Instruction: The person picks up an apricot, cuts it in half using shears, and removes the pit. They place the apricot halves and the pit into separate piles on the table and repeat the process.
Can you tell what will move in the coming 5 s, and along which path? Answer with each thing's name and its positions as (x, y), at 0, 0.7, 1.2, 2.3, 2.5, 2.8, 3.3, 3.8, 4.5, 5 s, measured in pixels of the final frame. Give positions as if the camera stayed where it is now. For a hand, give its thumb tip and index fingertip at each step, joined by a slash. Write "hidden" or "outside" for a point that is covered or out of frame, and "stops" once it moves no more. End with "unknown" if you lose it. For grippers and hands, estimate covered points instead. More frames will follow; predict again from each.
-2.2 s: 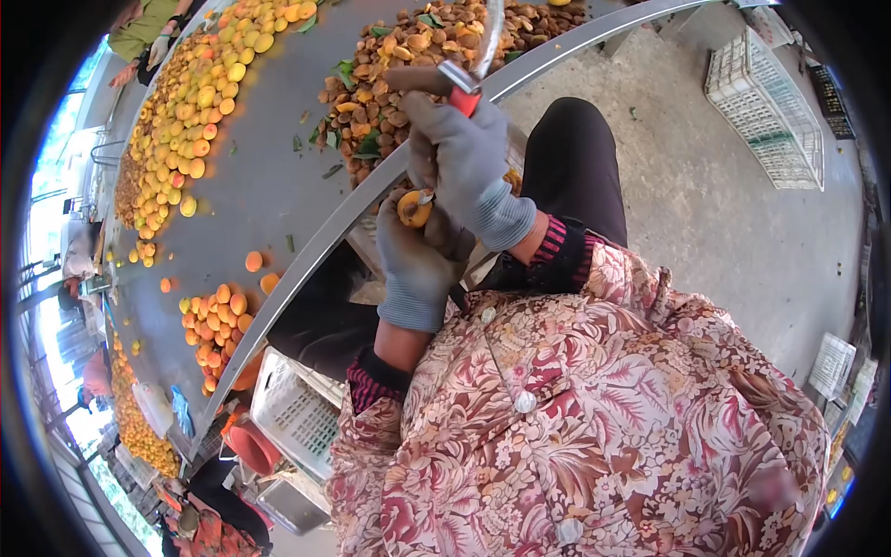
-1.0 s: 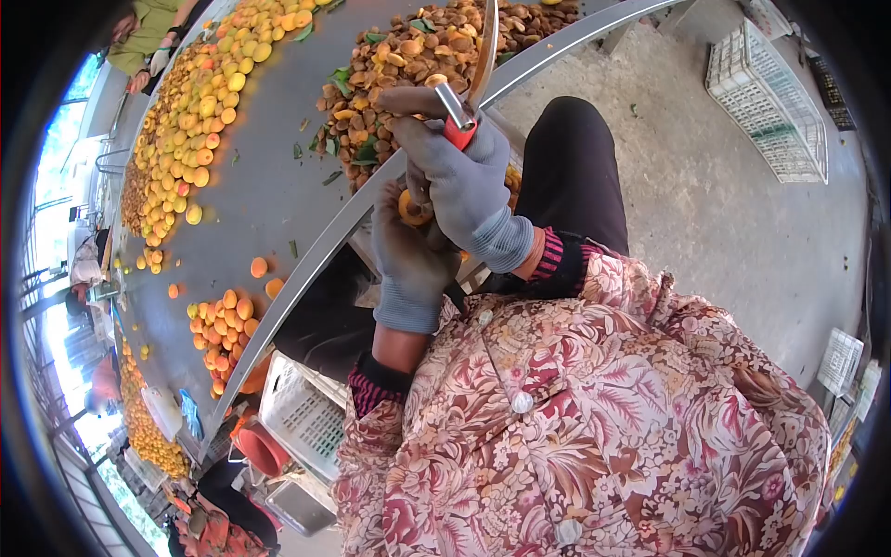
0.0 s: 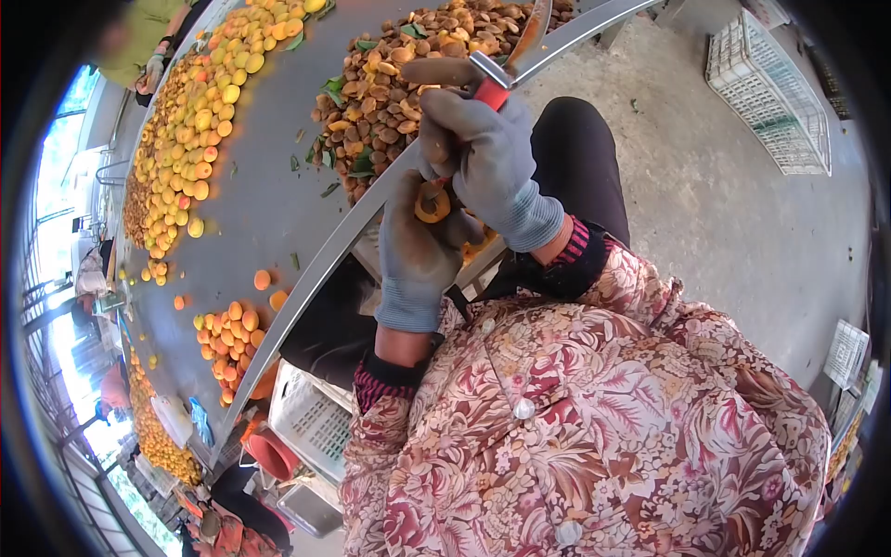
red-handled curved knife: (496, 84) (478, 103) (435, 139) (452, 129) (484, 91) (472, 86) (459, 117) (458, 112) (476, 94) (458, 101)
orange apricot half: (432, 205) (436, 221) hidden hidden hidden hidden (421, 209) (427, 217) stops
left hand: (405, 172)/(438, 167) (420, 189)/(442, 184) (432, 200)/(425, 198) (412, 183)/(446, 172) (444, 186)/(442, 172) (419, 200)/(423, 182) (400, 197)/(436, 207) (404, 186)/(438, 183) (389, 190)/(432, 175) (393, 192)/(428, 178)
right hand: (440, 90)/(414, 74) (411, 128)/(390, 112) (392, 169)/(382, 159) (412, 141)/(400, 124) (441, 119)/(435, 97) (426, 93)/(405, 79) (405, 128)/(388, 110) (405, 125)/(391, 111) (408, 113)/(379, 99) (394, 117)/(372, 105)

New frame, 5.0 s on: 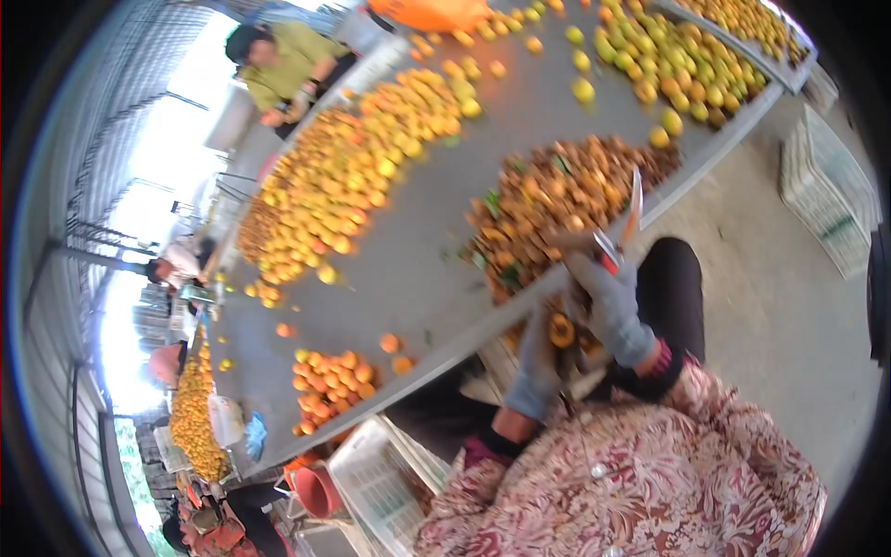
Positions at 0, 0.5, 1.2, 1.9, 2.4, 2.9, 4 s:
red-handled curved knife: (613, 256) (576, 291) (593, 231) (592, 215) (593, 212) (580, 209) (535, 355)
orange apricot half: (560, 331) (555, 329) (549, 325) (535, 296) (521, 303) hidden hidden
orange apricot: (402, 365) (402, 365) (402, 365) (402, 365) (402, 365) (401, 364) (467, 332)
left hand: (537, 304)/(565, 298) (552, 314)/(571, 314) (541, 284)/(556, 275) (522, 270)/(553, 286) (497, 281)/(534, 292) (404, 355)/(390, 356) (469, 343)/(454, 309)
right hand: (571, 258)/(555, 245) (541, 295)/(528, 282) (557, 254)/(548, 242) (555, 211)/(546, 202) (564, 213)/(543, 207) (562, 219)/(537, 219) (539, 372)/(544, 360)

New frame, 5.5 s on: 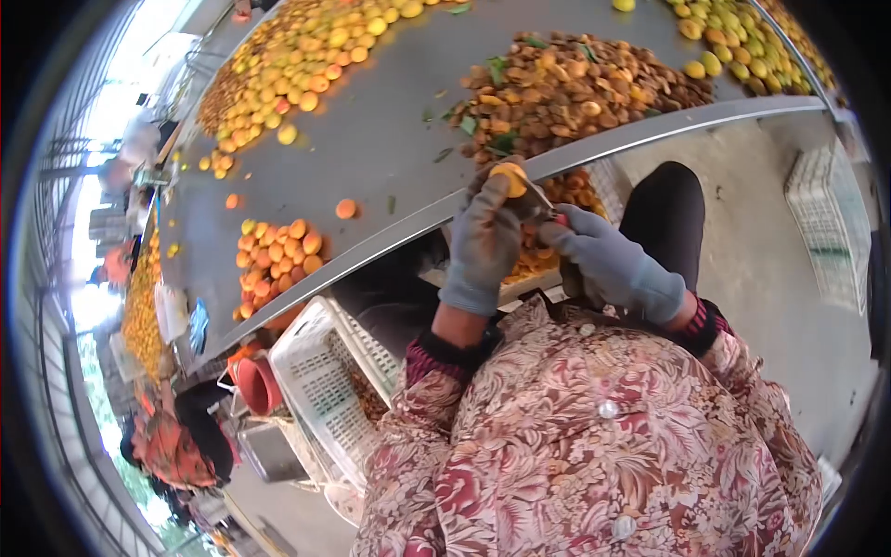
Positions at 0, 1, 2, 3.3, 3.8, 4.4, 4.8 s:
red-handled curved knife: (548, 210) (546, 216) (582, 162) (591, 105) (721, 107) (675, 139) (659, 123)
orange apricot: (507, 180) (519, 173) (540, 187) (492, 181) (576, 193) (575, 196) (574, 184)
left hand: (483, 172)/(514, 164) (495, 174)/(536, 159) (543, 192)/(523, 163) (463, 155)/(506, 182) (537, 171)/(580, 161) (553, 180)/(576, 186) (549, 164)/(578, 164)
right hand: (542, 237)/(536, 236) (542, 239)/(554, 232) (562, 161)/(543, 175) (564, 109)/(558, 143) (676, 92)/(644, 61) (636, 117)/(623, 98) (626, 99)/(613, 78)

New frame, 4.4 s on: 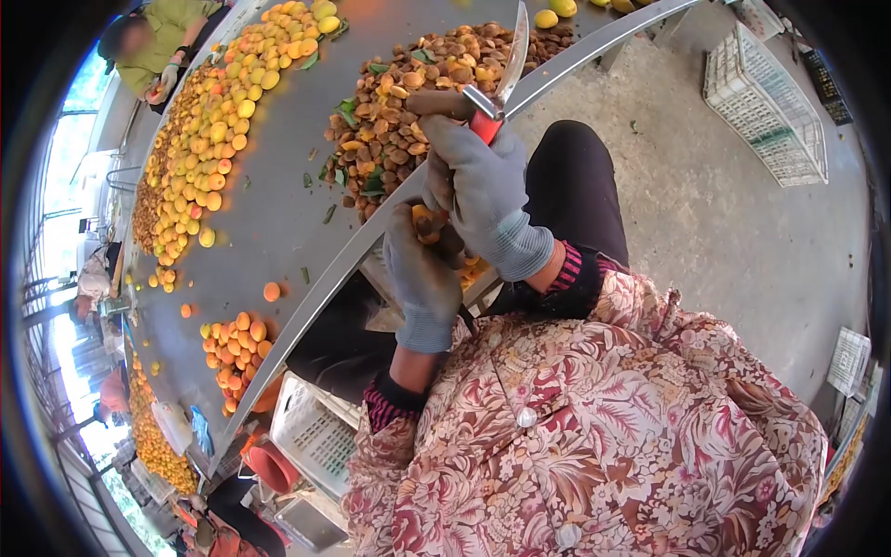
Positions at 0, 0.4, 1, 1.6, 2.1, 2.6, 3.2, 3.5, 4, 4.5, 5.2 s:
red-handled curved knife: (489, 116) (468, 108) (478, 96) (381, 121) (378, 135) (388, 121) (356, 250) (404, 251) (416, 258) (405, 257) (400, 243)
orange apricot: (423, 217) (415, 209) (405, 188) (377, 207) hidden hidden hidden hidden hidden hidden hidden
red-blushed orange apricot: (258, 330) (258, 330) (258, 330) (258, 330) (258, 330) (254, 331) (267, 247) (302, 245) (327, 258) (326, 246) (346, 219)
left hand: (405, 208)/(431, 202) (394, 196)/(423, 182) (374, 177)/(404, 176) (355, 187)/(382, 181) (392, 261)/(378, 238) (250, 334)/(244, 331) (279, 264)/(254, 219) (309, 267)/(293, 210) (333, 274)/(320, 229) (322, 260)/(331, 219) (326, 232)/(360, 191)
right hand: (432, 119)/(417, 106) (419, 105)/(405, 90) (437, 88)/(423, 83) (369, 148)/(360, 156) (368, 164)/(363, 151) (375, 150)/(372, 154) (342, 271)/(340, 259) (411, 272)/(407, 245) (446, 272)/(440, 246) (422, 282)/(429, 255) (408, 264)/(419, 241)

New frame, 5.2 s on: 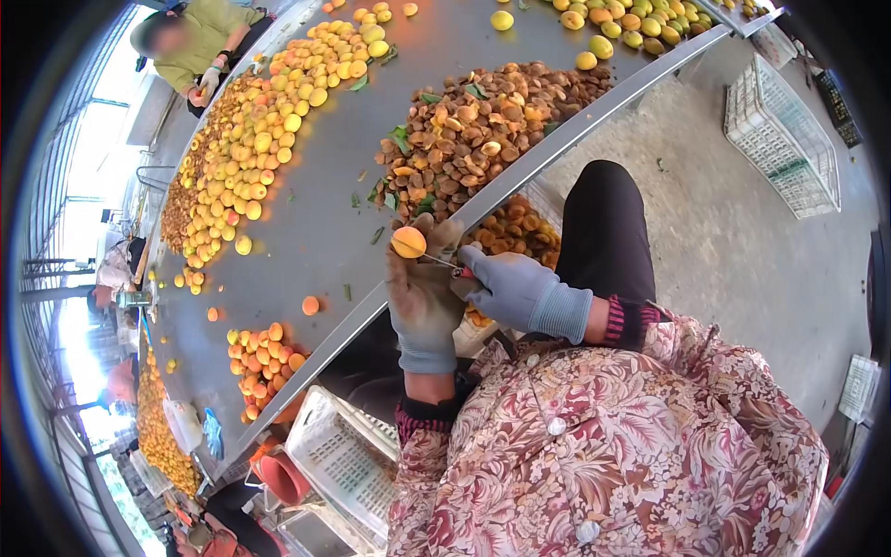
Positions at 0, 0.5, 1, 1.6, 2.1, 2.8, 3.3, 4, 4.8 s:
red-handled curved knife: (455, 269) (460, 266) (453, 260) (455, 258) (468, 202) (469, 192) (474, 187) (495, 203) (454, 165)
red-blushed orange apricot: (408, 242) (415, 243) (418, 237) (412, 235) (433, 241) (424, 237) (400, 245) (411, 269) (444, 265)
left hand: (388, 253)/(421, 216) (403, 248)/(422, 214) (394, 243)/(430, 216) (387, 237)/(432, 217) (444, 246)/(427, 211) (436, 236)/(424, 211) (386, 254)/(402, 213) (380, 271)/(411, 249) (449, 266)/(450, 249)
right hand: (462, 289)/(472, 268) (462, 285)/(466, 256) (458, 284)/(469, 260) (459, 276)/(471, 256) (444, 222)/(440, 223) (437, 215)/(433, 225) (454, 184)/(449, 212) (476, 221)/(479, 224) (446, 193)/(435, 179)

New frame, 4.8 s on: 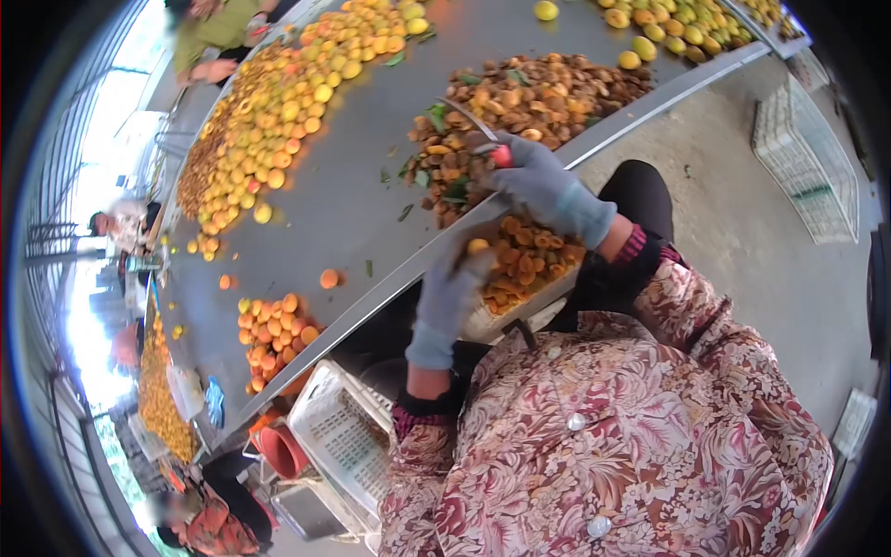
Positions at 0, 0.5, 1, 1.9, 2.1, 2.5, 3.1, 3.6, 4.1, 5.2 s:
red-handled curved knife: (497, 148) (693, 143) (555, 55) (604, 73) (606, 74) (502, 154) (507, 261) (520, 273) (497, 271) (498, 242)
yellow apricot: (262, 213) (262, 213) (262, 213) (262, 213) (273, 195) (320, 174) (411, 211) (424, 226) (428, 233) (434, 227)
left hand: (484, 249)/(485, 232) (221, 408)/(221, 393) (220, 203)/(226, 202) (271, 218)/(263, 207) (275, 204)/(270, 186) (292, 194)/(312, 146) (373, 223)/(408, 172) (396, 241)/(407, 196) (392, 236)/(440, 198) (400, 234)/(436, 206)
right hand: (486, 175)/(475, 160) (673, 160)/(657, 157) (527, 51)/(526, 62) (598, 77)/(575, 79) (598, 79)/(573, 81) (485, 164)/(479, 176) (501, 285)/(501, 260) (513, 298)/(531, 296) (499, 298)/(523, 288) (497, 272)/(517, 291)

